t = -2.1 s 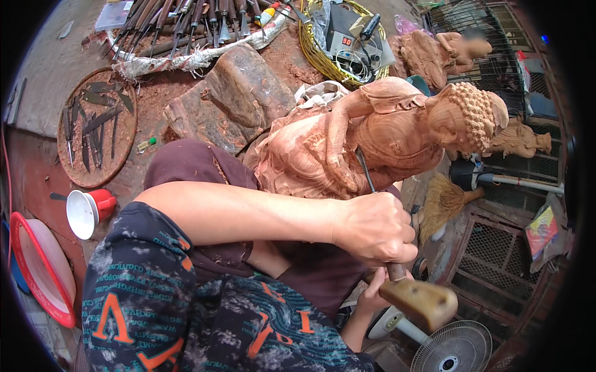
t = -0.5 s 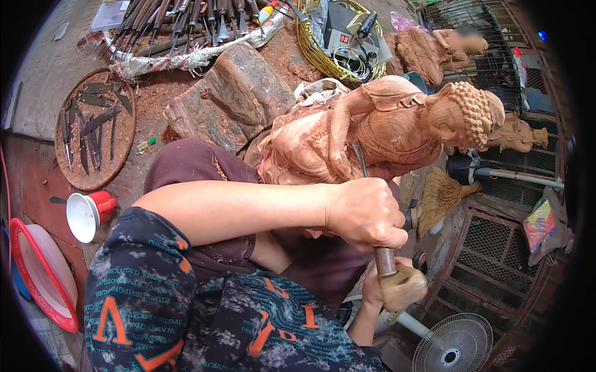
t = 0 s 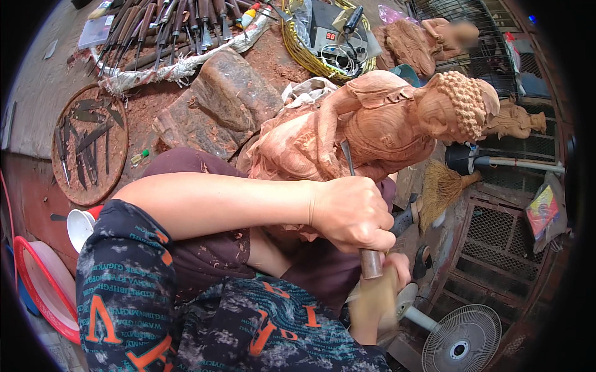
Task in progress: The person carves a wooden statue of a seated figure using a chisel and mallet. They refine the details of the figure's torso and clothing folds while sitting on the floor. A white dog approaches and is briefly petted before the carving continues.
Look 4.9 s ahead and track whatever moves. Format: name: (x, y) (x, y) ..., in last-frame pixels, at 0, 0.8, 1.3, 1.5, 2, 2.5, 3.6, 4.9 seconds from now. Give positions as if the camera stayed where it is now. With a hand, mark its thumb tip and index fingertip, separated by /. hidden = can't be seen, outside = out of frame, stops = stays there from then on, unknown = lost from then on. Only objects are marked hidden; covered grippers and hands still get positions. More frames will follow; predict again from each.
steel chisel with wooden handle: (353, 173) (355, 196) (392, 183) (391, 181) (388, 176) (386, 179) (388, 185) (379, 183)
yellowish flat mallet: (374, 302) (427, 258) (415, 249) (428, 264) (431, 265) (431, 264) (436, 282) (424, 277)
left hand: (362, 248)/(368, 235) (397, 258)/(398, 246) (435, 243)/(447, 231) (432, 241)/(446, 225) (434, 231)/(453, 215) (437, 242)/(446, 222) (429, 248)/(441, 233) (414, 250)/(424, 236)
right hand: (380, 261)/(395, 271) (370, 262)/(395, 253) (384, 258)/(403, 245) (400, 258)/(414, 251) (400, 252)/(415, 249) (397, 251)/(413, 247) (405, 262)/(421, 259) (385, 255)/(408, 252)

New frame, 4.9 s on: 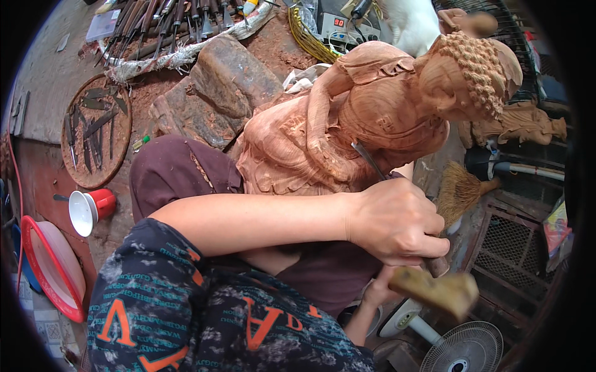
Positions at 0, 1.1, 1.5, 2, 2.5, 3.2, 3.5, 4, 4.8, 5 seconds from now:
steel chisel with wooden handle: (383, 177) (383, 198) (384, 180) (383, 175) (381, 176) (376, 194) (374, 181) (373, 174) (375, 183) (362, 172)
yellowish flat mallet: (430, 289) (438, 289) (441, 303) (438, 302) (439, 282) (430, 290) (437, 303) (436, 299) (435, 306) (415, 299)
left hand: (419, 258)/(432, 244) (422, 264)/(442, 246) (416, 269)/(425, 249) (415, 263)/(421, 242) (408, 259)/(415, 239) (410, 257)/(405, 247) (408, 260)/(402, 246) (413, 253)/(403, 239) (406, 261)/(400, 249) (404, 255)/(398, 243)
right hand: (390, 261)/(415, 260) (389, 266)/(417, 257) (394, 274)/(428, 268) (400, 267)/(419, 267) (400, 263)/(419, 260) (386, 264)/(419, 259) (394, 276)/(419, 273) (394, 269)/(406, 264) (389, 274)/(412, 272) (379, 268)/(402, 270)

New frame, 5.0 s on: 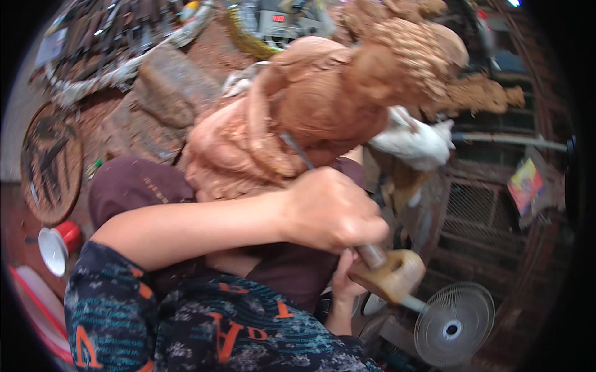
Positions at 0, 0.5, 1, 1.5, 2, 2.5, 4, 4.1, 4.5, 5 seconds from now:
steel chisel with wooden handle: (312, 167) (300, 155) (351, 260) (360, 248) (357, 246) (356, 247) (325, 211) (322, 211) (321, 177) (314, 193)
yellowish flat mallet: (386, 276) (373, 262) (383, 235) (383, 221) (377, 218) (377, 219) (380, 271) (382, 267) (394, 244) (395, 238)
left hand: (365, 240)/(357, 230) (365, 227)/(350, 217) (375, 264)/(400, 204) (378, 249)/(414, 184) (372, 244)/(410, 185) (369, 243)/(410, 185) (377, 280)/(422, 241) (375, 282)/(421, 247) (367, 238)/(365, 225) (361, 257)/(349, 247)
right hand: (345, 253)/(368, 252) (343, 250)/(353, 255) (317, 275)/(340, 255) (413, 168)/(398, 161) (465, 146)/(456, 137) (471, 156)/(462, 151) (324, 266)/(350, 249) (327, 262)/(351, 250) (347, 258)/(362, 247) (335, 259)/(352, 240)

